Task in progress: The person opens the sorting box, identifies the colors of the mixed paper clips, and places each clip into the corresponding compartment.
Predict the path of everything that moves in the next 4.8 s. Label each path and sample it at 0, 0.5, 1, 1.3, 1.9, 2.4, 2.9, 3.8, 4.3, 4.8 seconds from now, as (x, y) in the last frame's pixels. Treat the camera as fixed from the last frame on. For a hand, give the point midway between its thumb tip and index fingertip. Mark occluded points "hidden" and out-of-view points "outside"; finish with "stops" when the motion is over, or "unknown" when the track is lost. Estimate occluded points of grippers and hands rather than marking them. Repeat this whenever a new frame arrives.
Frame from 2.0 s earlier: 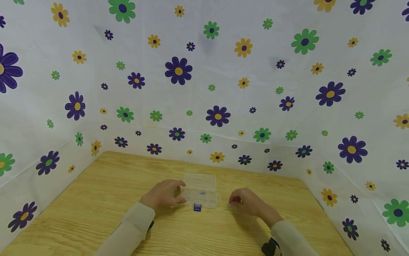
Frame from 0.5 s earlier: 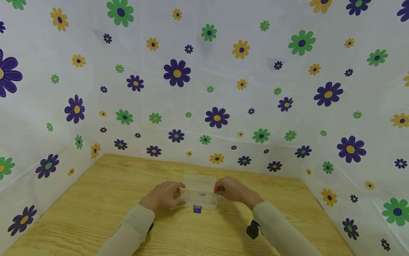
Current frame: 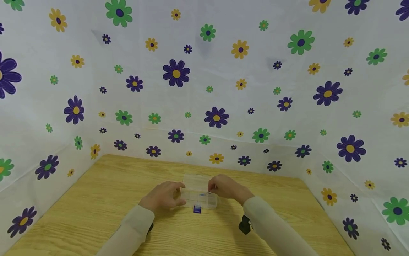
blue paper clip: hidden hidden hidden hidden (255, 206) (255, 206) (255, 206) (254, 205) (249, 201) (237, 199)
right hand: (210, 190) (206, 190) (206, 191) (210, 189) (229, 191) (241, 194) (248, 200) (255, 204) (251, 201) (239, 196)

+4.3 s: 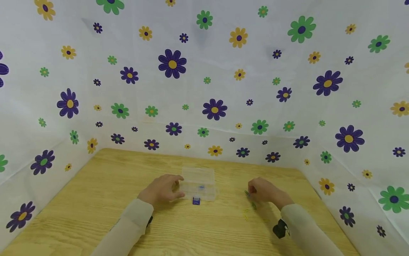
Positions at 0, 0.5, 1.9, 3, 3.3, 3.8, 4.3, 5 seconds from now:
blue paper clip: (247, 193) (235, 191) (211, 185) (203, 184) (200, 185) stops
right hand: (249, 193) (238, 188) (214, 183) (206, 182) (203, 183) (202, 185) (202, 185) (206, 185)

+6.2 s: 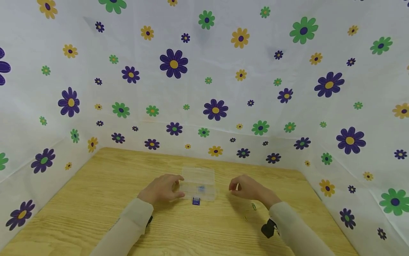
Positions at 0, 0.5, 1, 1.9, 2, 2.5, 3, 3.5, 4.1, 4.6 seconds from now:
green paper clip: hidden hidden (247, 194) (244, 194) (243, 194) (238, 190) (228, 189) (218, 188) (206, 191) (197, 193)
right hand: (231, 190) (241, 192) (246, 193) (245, 193) (245, 193) (239, 190) (231, 187) (221, 186) (210, 188) (200, 190)

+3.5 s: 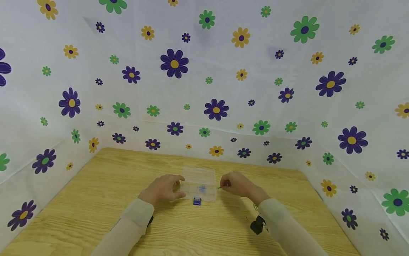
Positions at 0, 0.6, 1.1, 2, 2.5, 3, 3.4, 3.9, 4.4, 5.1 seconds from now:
green paper clip: (219, 188) (207, 191) (198, 193) (195, 193) stops
right hand: (222, 186) (210, 189) (201, 190) (198, 191) (198, 191) (211, 185) (232, 186) (251, 190) (254, 194) (253, 193)

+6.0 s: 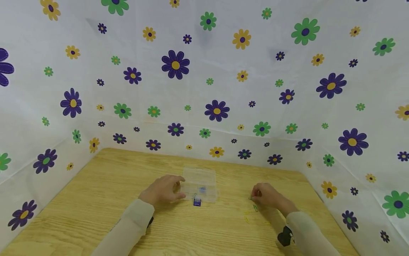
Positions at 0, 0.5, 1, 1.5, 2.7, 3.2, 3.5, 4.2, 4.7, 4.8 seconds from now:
green paper clip: (251, 198) (237, 189) (225, 183) (216, 184) (201, 186) (197, 189) (195, 191) stops
right hand: (251, 196) (240, 188) (229, 181) (220, 182) (204, 184) (200, 186) (199, 188) stops

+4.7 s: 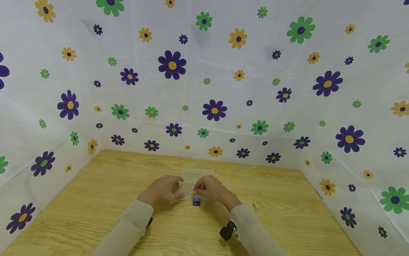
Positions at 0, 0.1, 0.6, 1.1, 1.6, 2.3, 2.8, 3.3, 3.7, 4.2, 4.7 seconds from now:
right hand: (196, 189) (196, 189) (197, 189) (205, 189) (215, 192) (226, 196) (237, 202) (249, 202) (252, 204) stops

